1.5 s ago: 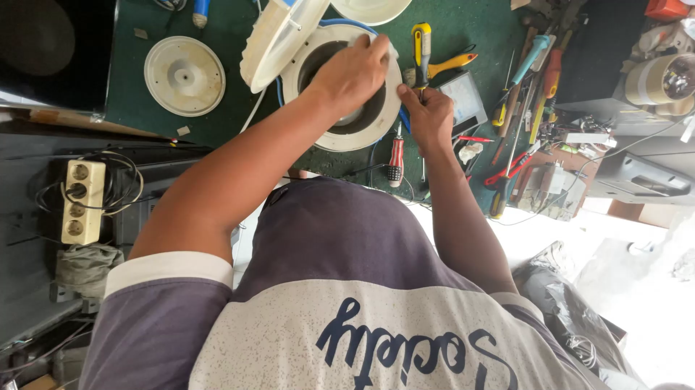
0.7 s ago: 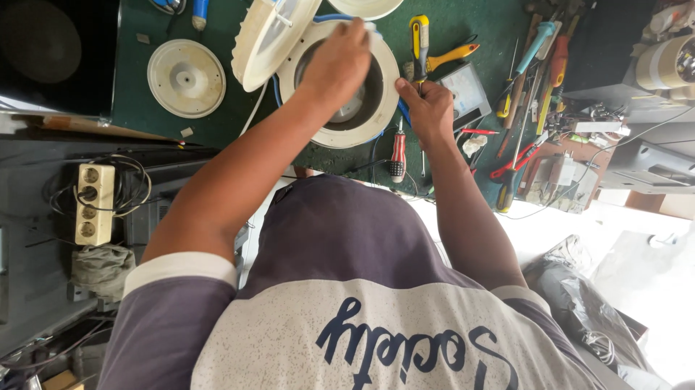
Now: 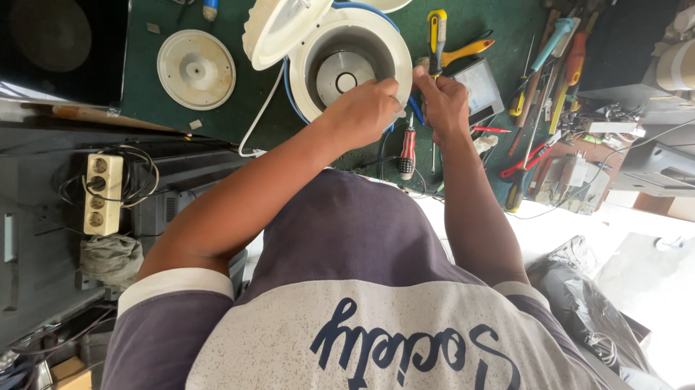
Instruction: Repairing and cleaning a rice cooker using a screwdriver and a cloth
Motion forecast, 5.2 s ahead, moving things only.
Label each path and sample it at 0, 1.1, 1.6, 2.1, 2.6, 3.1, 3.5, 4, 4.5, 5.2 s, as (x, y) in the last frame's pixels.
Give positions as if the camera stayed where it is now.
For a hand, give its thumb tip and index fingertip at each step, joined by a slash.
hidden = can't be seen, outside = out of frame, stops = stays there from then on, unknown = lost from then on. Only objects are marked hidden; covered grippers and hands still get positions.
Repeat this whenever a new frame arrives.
white cleaning cloth: (399, 110) (368, 108) (379, 86) (383, 90) (395, 81) (403, 58) (405, 102) (333, 123) (387, 110) (351, 124)
long yellow and grey screwdriver: (435, 65) (438, 64) (438, 66) (435, 64) (434, 66) (430, 69) (431, 74) (437, 79) (436, 78) (521, 137)
white and blue rice cooker: (347, 71) (351, 70) (353, 75) (348, 80) (343, 83) (343, 87) (340, 87) (350, 88) (348, 85) (342, 87)
left hand: (376, 110)/(378, 125) (370, 127)/(382, 121) (383, 119)/(386, 116) (386, 115)/(396, 106) (391, 105)/(388, 120) (386, 57)/(385, 62) (396, 95)/(400, 103) (337, 148)/(339, 140) (382, 132)/(391, 133) (330, 133)/(339, 118)
right hand: (417, 68)/(431, 99) (413, 68)/(440, 98) (414, 68)/(438, 97) (412, 67)/(436, 96) (410, 67)/(430, 96) (411, 71)/(435, 97) (412, 79)/(439, 103) (416, 86)/(421, 102) (418, 88)/(442, 108) (512, 134)/(506, 112)

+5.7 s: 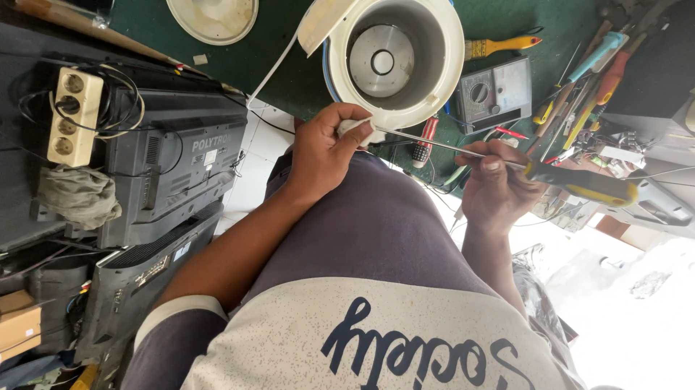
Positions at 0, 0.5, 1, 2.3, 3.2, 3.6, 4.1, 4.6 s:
white cleaning cloth: (361, 131) (320, 92) hidden hidden hidden hidden hidden hidden
long yellow and grey screwdriver: (523, 167) (585, 148) (531, 160) (486, 119) (493, 121) (509, 105) (497, 99) (482, 114)
white and blue rice cooker: (393, 58) (394, 56) (381, 47) (373, 34) (371, 41) stops
left hand: (370, 125)/(366, 114) (355, 93)/(303, 64) (340, 56)/(310, 2) (328, 62)/(327, 20) (327, 65)/(318, 13) (325, 66)/(309, 13) (325, 66)/(307, 8) (326, 63)/(308, 8)
right hand: (491, 157)/(495, 147) (565, 130)/(572, 134) (500, 143)/(514, 149) (454, 107)/(442, 110) (456, 108)/(458, 114) (472, 99)/(471, 101) (456, 93)/(457, 96) (446, 103)/(445, 105)

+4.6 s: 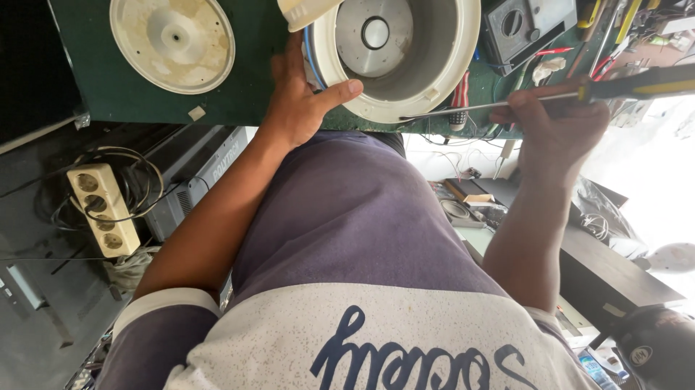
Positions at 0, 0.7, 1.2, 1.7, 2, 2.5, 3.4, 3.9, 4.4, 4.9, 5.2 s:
white cleaning cloth: hidden hidden hidden hidden (287, 77) (351, 80) (394, 121) (426, 127) (376, 116) (452, 110) (348, 93)
long yellow and grey screwdriver: (570, 95) (522, 118) (540, 131) (518, 130) (574, 143) (570, 87) (462, 86) (462, 86) (463, 84) stops
left hand: (354, 87)/(304, 20) (356, 90)/(306, 15) (356, 88)/(306, 16) (357, 87)/(307, 14) (307, 87)/(262, 30) (326, 78)/(347, 79) (383, 116)/(377, 131) (422, 124)/(424, 121) (385, 116)/(376, 115) (437, 125)/(447, 116) (346, 105)/(355, 92)
right hand: (515, 91)/(515, 93) (478, 102)/(475, 108) (501, 113)/(503, 128) (483, 111)/(481, 122) (543, 120)/(539, 128) (527, 102)/(525, 87) (433, 110)/(461, 73) (437, 111)/(462, 71) stops

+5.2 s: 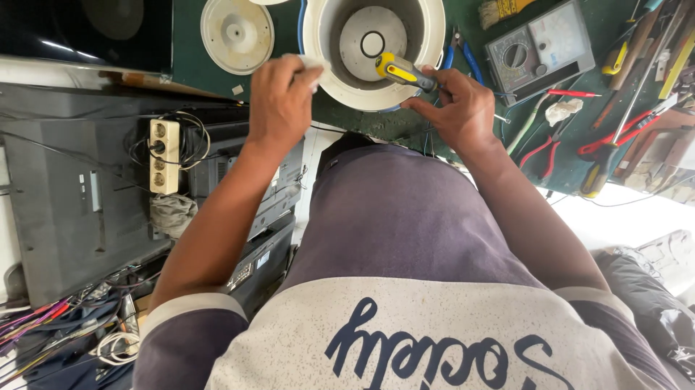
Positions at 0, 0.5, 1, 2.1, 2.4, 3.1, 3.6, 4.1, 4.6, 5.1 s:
white cleaning cloth: (313, 67) (324, 71) (335, 82) (318, 120) (337, 122) (288, 82) (276, 39) (282, 23) (282, 28) (280, 30)
long yellow and grey screwdriver: (424, 82) (423, 83) (426, 82) (587, 137) (509, 155) (530, 91) (431, 77) outside outside outside
left hand: (312, 78)/(317, 67) (322, 93)/(326, 66) (331, 110)/(337, 81) (311, 126)/(320, 110) (325, 126)/(331, 109) (286, 85)/(285, 62) (299, 45)/(285, 25) (310, 53)/(292, 11) (306, 50)/(291, 10) (305, 50)/(290, 10)
right hand: (403, 103)/(427, 70) (405, 105)/(428, 70) (405, 104)/(429, 75) (572, 134)/(532, 115) (476, 141)/(444, 148) (459, 85)/(467, 79) (404, 54)/(411, 49) outside outside outside

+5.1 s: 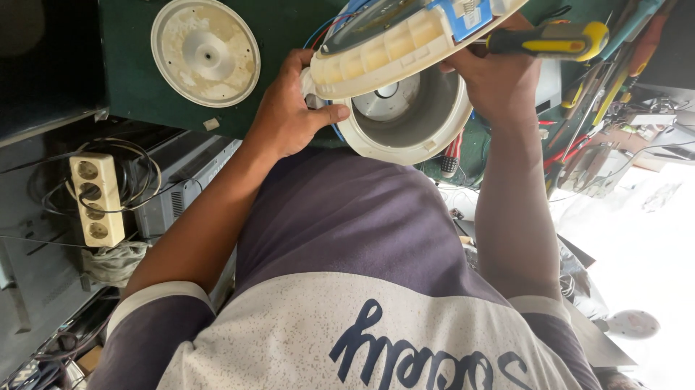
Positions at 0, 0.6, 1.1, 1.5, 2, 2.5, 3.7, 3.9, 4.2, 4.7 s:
long yellow and grey screwdriver: (489, 41) (513, 31) (517, 34) (502, 35) (499, 46) (503, 41) (504, 39) (512, 48) (515, 47) (520, 35)
right hand: (448, 43)/(454, 51) (490, 26)/(527, 14) (494, 27)/(528, 18) (463, 36)/(506, 5) (464, 51)/(510, 22) (468, 44)/(509, 26) (464, 50)/(494, 20) (480, 53)/(501, 44) (482, 51)/(507, 40) (486, 43)/(520, 28)

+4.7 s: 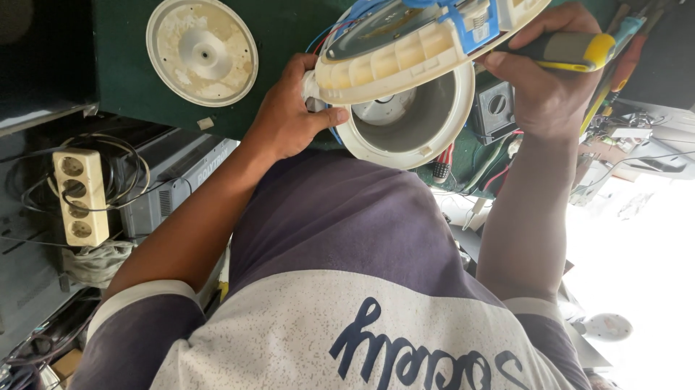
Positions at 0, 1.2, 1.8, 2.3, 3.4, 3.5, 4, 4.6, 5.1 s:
long yellow and grey screwdriver: (521, 50) (509, 56) (497, 64) (516, 43) (513, 73) (504, 81) (513, 77) (521, 79) (515, 54)
right hand: (488, 55)/(522, 42) (494, 67)/(523, 53) (484, 69)/(508, 62) (486, 52)/(521, 37) (484, 77)/(502, 69) (486, 84)/(500, 79) (493, 68)/(524, 70) (505, 64)/(532, 65) (490, 52)/(528, 36)

